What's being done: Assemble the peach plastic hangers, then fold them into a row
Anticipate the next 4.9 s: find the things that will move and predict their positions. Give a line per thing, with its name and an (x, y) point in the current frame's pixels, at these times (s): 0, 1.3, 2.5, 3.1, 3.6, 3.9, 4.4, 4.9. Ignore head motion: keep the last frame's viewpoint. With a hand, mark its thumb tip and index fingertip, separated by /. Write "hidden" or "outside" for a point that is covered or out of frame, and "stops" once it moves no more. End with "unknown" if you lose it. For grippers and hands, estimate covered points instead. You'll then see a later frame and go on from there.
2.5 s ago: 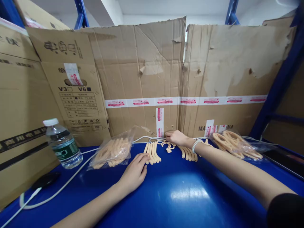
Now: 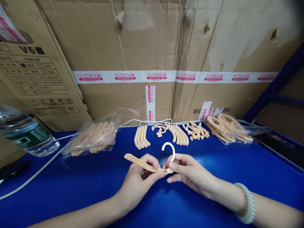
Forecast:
peach plastic hanger hook: (172, 151) (172, 153) (176, 156) (173, 156) (165, 151) (168, 151) (167, 149) (164, 146)
peach plastic hanger arm: (144, 165) (146, 169) (147, 169) (148, 156) (147, 152) (147, 151) (144, 150) (141, 149)
peach plastic hanger arm: (172, 133) (172, 133) (172, 133) (172, 133) (172, 133) (173, 131) (177, 135) (172, 150)
left hand: (166, 171)/(158, 171) (164, 172)/(159, 177) (167, 177)/(159, 179) (169, 171)/(158, 161) (169, 166)/(160, 163) (167, 163)/(161, 164) (165, 162)/(160, 161) (162, 159)/(158, 158)
right hand: (168, 164)/(167, 166) (168, 166)/(170, 168) (163, 169)/(171, 171) (163, 170)/(166, 169) (176, 144)/(169, 141) (177, 141)/(169, 142) (184, 132)/(182, 134) (173, 162)/(170, 165)

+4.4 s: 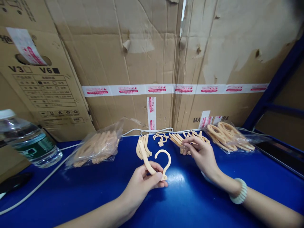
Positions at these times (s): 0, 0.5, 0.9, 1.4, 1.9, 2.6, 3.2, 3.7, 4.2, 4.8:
peach plastic hanger hook: (169, 160) (165, 156) (165, 156) (163, 161) (159, 177) (162, 170) (170, 144) (168, 157) (166, 148) (166, 149)
peach plastic hanger arm: (146, 161) (143, 160) (143, 161) (143, 164) (145, 173) (144, 172) (146, 159) (151, 174) (150, 164) (150, 166)
peach plastic hanger arm: (178, 144) (173, 160) (174, 155) (174, 149) (176, 161) (185, 174) (183, 158) (182, 170) (180, 160) (181, 161)
left hand: (167, 173)/(162, 172) (164, 170)/(159, 169) (164, 173)/(159, 169) (167, 178)/(161, 172) (169, 189)/(166, 184) (167, 185)/(162, 183) (148, 155)/(144, 156) (142, 173)/(140, 176) (141, 165)/(140, 170) (137, 167)/(135, 169)
right hand: (184, 142)/(182, 144) (175, 173)/(172, 176) (175, 167)/(171, 168) (175, 166)/(176, 158) (169, 180)/(168, 177) (167, 186)/(172, 185) (187, 160)/(188, 158) (190, 168)/(191, 170) (188, 159)/(189, 161) (194, 157)/(194, 161)

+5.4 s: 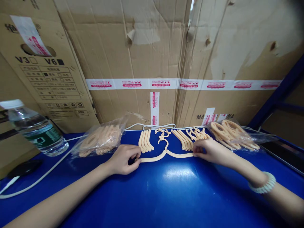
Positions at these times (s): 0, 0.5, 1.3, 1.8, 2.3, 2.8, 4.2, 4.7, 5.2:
peach plastic hanger hook: hidden hidden hidden (165, 131) (165, 131) (165, 131) (165, 129) (175, 145) (182, 149)
peach plastic hanger arm: (140, 141) (140, 141) (140, 141) (140, 141) (140, 141) (140, 141) (137, 141) (138, 136) (166, 153)
left hand: (138, 160)/(136, 162) (137, 154)/(138, 157) (135, 149)/(138, 153) (138, 150)/(140, 153) (137, 147)/(142, 147) (134, 146)/(141, 149) (134, 149)/(143, 151) (136, 145)/(143, 149) (162, 171)/(167, 176)
right hand: (195, 153)/(195, 156) (194, 152)/(194, 154) (195, 151)/(189, 153) (191, 150)/(187, 152) (192, 148)/(199, 156) (199, 134)/(203, 145) (170, 125)/(169, 127) (187, 145)/(184, 144) (180, 166)/(178, 157)

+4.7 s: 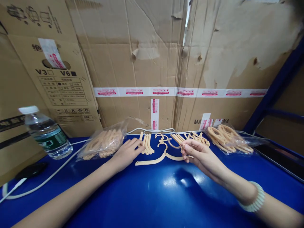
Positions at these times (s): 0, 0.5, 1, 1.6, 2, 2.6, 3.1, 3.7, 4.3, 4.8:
peach plastic hanger hook: (174, 145) (180, 149) (179, 155) (175, 157) (177, 159) (174, 160) (170, 158) (164, 155) (160, 162) (165, 161)
peach plastic hanger arm: (141, 139) (164, 153) (151, 170) (153, 175) (153, 175) (154, 161) (151, 158) (149, 157) (150, 159) (150, 161)
peach plastic hanger arm: (179, 141) (179, 141) (179, 141) (179, 141) (179, 141) (179, 141) (179, 141) (177, 139) (178, 152) (175, 157)
left hand: (138, 148)/(144, 151) (162, 170)/(167, 175) (165, 175)/(159, 174) (167, 178)/(160, 178) (168, 178)/(160, 180) (170, 178)/(163, 169) (168, 174)/(160, 167) (168, 168)/(158, 163) (168, 173)/(160, 165) (167, 178)/(160, 171)
right hand: (184, 146)/(182, 146) (179, 165)/(177, 158) (174, 167)/(171, 171) (171, 170)/(173, 173) (169, 171)/(173, 175) (165, 175)/(167, 176) (182, 149)/(178, 150) (186, 140)/(181, 141) (171, 170)/(171, 165) (168, 176)/(169, 173)

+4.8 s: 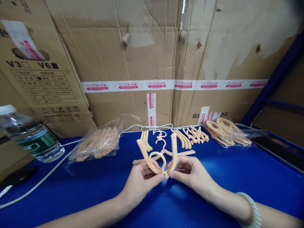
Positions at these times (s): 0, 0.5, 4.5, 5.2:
peach plastic hanger hook: (163, 160) (164, 144) (167, 159) (167, 159)
peach plastic hanger arm: (148, 160) (141, 154) (153, 180) (153, 180)
peach plastic hanger arm: (174, 155) (182, 162) (189, 179) (189, 179)
left hand: (166, 177)/(158, 170) (156, 157)/(150, 156) unknown
right hand: (167, 176)/(168, 172) (182, 168)/(181, 161) (144, 150)/(141, 152) (141, 149)/(136, 152)

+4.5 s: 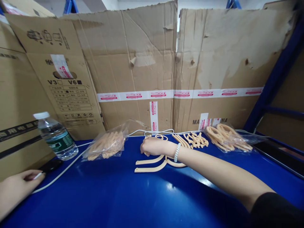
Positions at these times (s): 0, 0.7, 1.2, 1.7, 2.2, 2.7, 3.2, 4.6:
peach plastic hanger arm: (145, 141) (144, 144) (143, 135) (147, 147) (137, 154) (139, 157) (138, 167) (140, 172)
peach plastic hanger hook: hidden hidden hidden (159, 136) (157, 137) (162, 152) (170, 163) (162, 168)
right hand: (146, 152)/(143, 155) (144, 151)/(139, 153) (151, 143)/(145, 144) (161, 166)/(154, 164) (157, 142)/(159, 141) (163, 146)/(162, 147) (161, 175)/(162, 172) (158, 180)/(160, 181)

